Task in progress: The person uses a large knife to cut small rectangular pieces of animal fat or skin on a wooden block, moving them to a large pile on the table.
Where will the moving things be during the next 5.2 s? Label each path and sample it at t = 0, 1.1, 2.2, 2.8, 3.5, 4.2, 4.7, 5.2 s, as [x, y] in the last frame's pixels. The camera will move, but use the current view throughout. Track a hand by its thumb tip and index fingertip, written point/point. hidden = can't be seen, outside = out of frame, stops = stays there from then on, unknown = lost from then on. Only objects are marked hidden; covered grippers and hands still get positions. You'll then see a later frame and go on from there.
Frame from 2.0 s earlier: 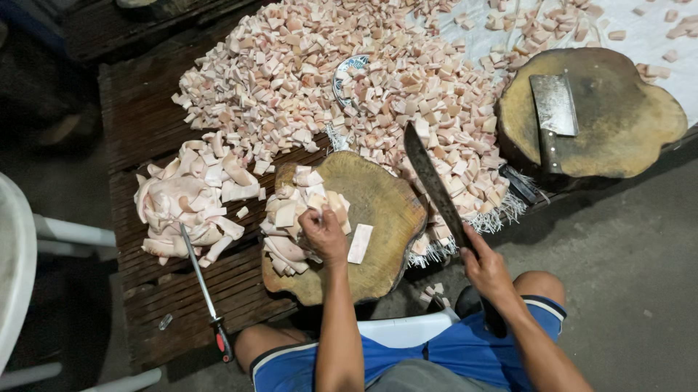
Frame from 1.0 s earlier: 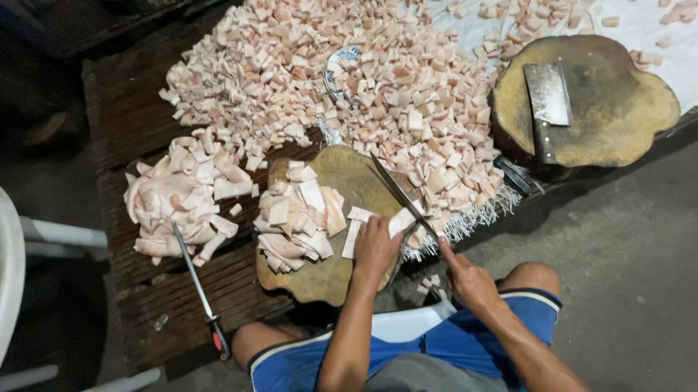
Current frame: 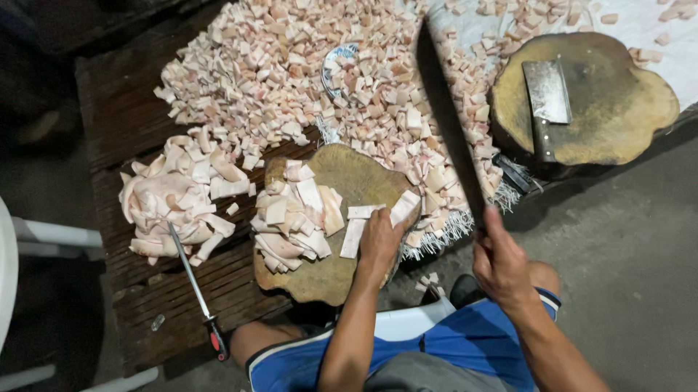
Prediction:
long dark machete: [458, 147] [419, 191] [445, 170] [435, 177] [403, 210] [442, 189] [446, 169] [429, 189]
narrow pork skin strip: [365, 211] [370, 207] [402, 209] [398, 211] [393, 214] hidden hidden hidden
flat rectangular pork skin piece: [352, 238] [352, 238] [352, 238] [352, 238] [355, 227] [383, 225] [402, 212] [399, 215]
left hand: [402, 223]/[388, 210] [378, 224]/[370, 209] [388, 217]/[383, 201] [387, 221]/[386, 213] [360, 241]/[343, 229] [377, 234]/[376, 219] [388, 216]/[386, 211] [387, 217]/[385, 215]
right hand: [481, 243]/[493, 212] [455, 256]/[452, 221] [472, 252]/[475, 223] [463, 255]/[464, 226] [451, 273]/[439, 238] [472, 245]/[470, 214] [479, 252]/[483, 221] [466, 258]/[465, 225]

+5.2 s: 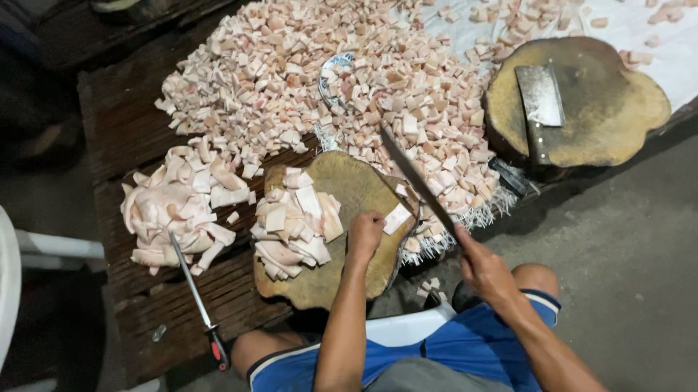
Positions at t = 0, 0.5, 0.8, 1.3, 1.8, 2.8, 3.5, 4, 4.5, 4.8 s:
long dark machete: [424, 192] [409, 210] [422, 189] [409, 228] [455, 170] [435, 198] [412, 213] [399, 213] [465, 150] [404, 216]
cream pork fat strip: [329, 216] [329, 216] [329, 216] [331, 209] [338, 207] [402, 218] [400, 222] stops
left hand: [384, 221]/[383, 219] [385, 220]/[382, 219] [382, 221]/[379, 221] [343, 230]/[335, 215] [342, 221]/[332, 215] [395, 231]/[383, 226] [399, 230]/[388, 224] [399, 227]/[388, 223] [395, 231]/[380, 223] [395, 233]/[392, 225]
right hand: [463, 259]/[461, 226] [452, 268]/[440, 233] [459, 269]/[459, 238] [459, 287]/[449, 253] [482, 223]/[480, 193] [461, 262]/[461, 231] [453, 268]/[445, 233] [446, 276]/[434, 241] [480, 263]/[494, 235] [447, 273]/[439, 239]

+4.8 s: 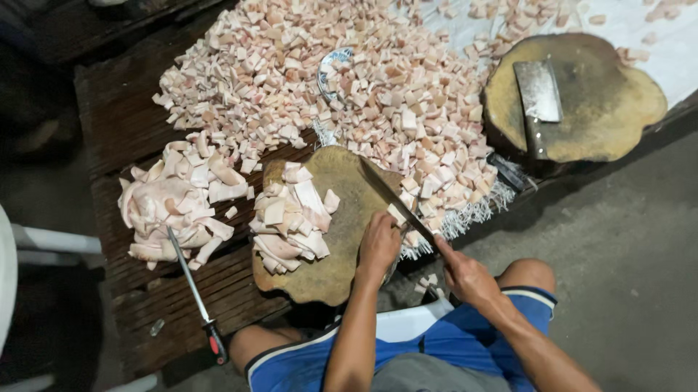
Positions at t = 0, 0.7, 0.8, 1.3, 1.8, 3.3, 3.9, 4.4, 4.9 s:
long dark machete: [405, 211] [419, 190] [418, 171] [415, 186] [425, 196] [441, 178] [438, 182] [444, 171] [437, 182]
long white pork skin strip: [310, 198] [310, 198] [310, 197] [312, 194] hidden [401, 214] [412, 199] [418, 192] [414, 198]
tan pork skin strip: hidden hidden hidden hidden [367, 216] [343, 224] stops
small pink pork skin piece: hidden hidden hidden hidden hidden hidden [378, 228] [357, 225] [357, 225]
left hand: [395, 229]/[392, 221] [336, 205]/[326, 194] [328, 194]/[310, 183] [340, 202]/[332, 193] [366, 219]/[363, 212] [397, 233]/[382, 215] [387, 227]/[376, 217] [421, 213]/[401, 181] [402, 207]/[398, 200]
right hand: [447, 269]/[439, 235] [459, 242]/[446, 211] [456, 228]/[449, 197] [446, 234]/[443, 206] [457, 251]/[454, 219] [470, 249]/[471, 216] [469, 248]/[469, 215] [470, 242]/[475, 209] [465, 245]/[466, 215]

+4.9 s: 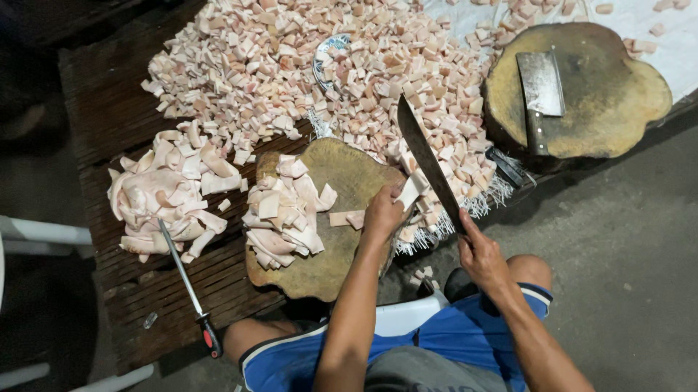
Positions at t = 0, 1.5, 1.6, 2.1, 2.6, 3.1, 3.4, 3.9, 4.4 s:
long dark machete: [435, 176] [423, 169] [428, 161] [451, 178] [423, 193] [402, 206] [414, 177] [399, 207] [406, 221]
long white pork skin strip: [411, 192] [408, 182] [408, 182] [409, 181] [396, 206] [394, 208] [393, 206] [393, 211] hidden
tan pork skin strip: [341, 219] [341, 219] [341, 219] [341, 219] [341, 219] [341, 219] [341, 219] [341, 219] [359, 210]
left hand: [399, 202]/[395, 194] [382, 204]/[382, 204] [392, 205]/[375, 192] [420, 195]/[419, 189] [380, 214]/[388, 201] [391, 223]/[383, 210] [392, 224]/[383, 209] [390, 224]/[382, 214] [364, 228]/[356, 209]
right hand: [462, 241]/[463, 211] [464, 254]/[462, 221] [468, 245]/[471, 212] [470, 237]/[474, 208] [456, 259]/[455, 226] [451, 272]/[439, 238] [459, 255]/[457, 221] [452, 270]/[440, 234] [464, 282]/[454, 248]

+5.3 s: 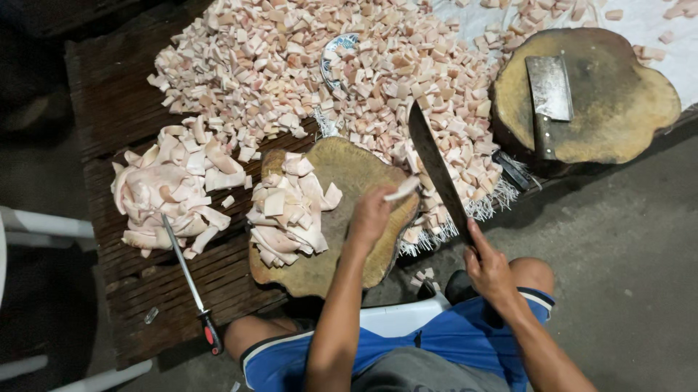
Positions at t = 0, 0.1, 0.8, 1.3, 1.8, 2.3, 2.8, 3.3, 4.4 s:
long dark machete: [444, 183] [438, 187] [421, 200] [409, 208] [410, 219] [433, 196] [434, 189] [441, 165] [409, 204]
tan pork skin strip: [402, 191] [407, 203] [398, 208] [391, 213] hidden hidden hidden hidden hidden
small pink pork skin piece: hidden hidden hidden hidden [365, 230] [410, 203] [405, 201] [402, 197] [398, 206]
left hand: [388, 202]/[395, 189] [394, 213]/[401, 201] [387, 222]/[389, 215] [385, 221]/[383, 209] [371, 232]/[360, 229] [394, 214]/[403, 203] [393, 222]/[394, 211] [393, 221]/[390, 211] [386, 219]/[388, 212]
right hand: [468, 251]/[471, 220] [464, 254]/[467, 223] [459, 262]/[453, 227] [455, 264]/[446, 229] [459, 280]/[449, 244] [465, 250]/[463, 218] [460, 256]/[456, 223] [480, 246]/[481, 211] [461, 259]/[450, 225]

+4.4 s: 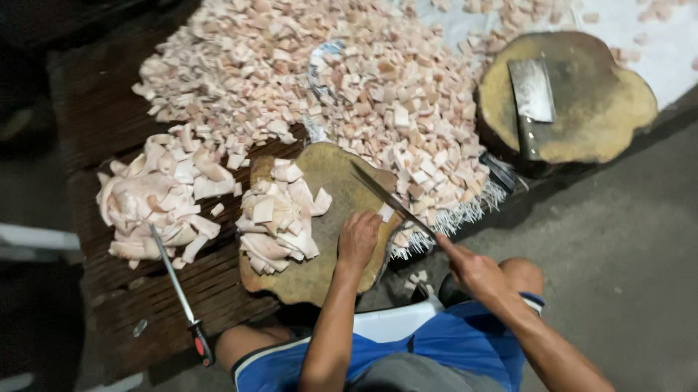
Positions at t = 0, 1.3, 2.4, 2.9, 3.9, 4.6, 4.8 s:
long dark machete: [399, 208] [413, 197] [419, 187] [404, 198] [462, 142] [434, 172] [408, 211]
thick pork fat strip: [301, 198] [299, 192] [395, 215] [392, 215] [395, 209] [390, 215] [384, 223]
left hand: [377, 223]/[379, 217] [323, 207]/[321, 203] [393, 234]/[381, 213] [389, 228]/[382, 216] [392, 228]/[379, 213] [382, 234]/[373, 221] [383, 234]/[373, 222]
right hand: [452, 261]/[440, 227] [453, 257]/[448, 224] [459, 257]/[459, 225] [446, 260]/[438, 226] [473, 249]/[482, 223] [458, 258]/[463, 227] [447, 262]/[438, 229]

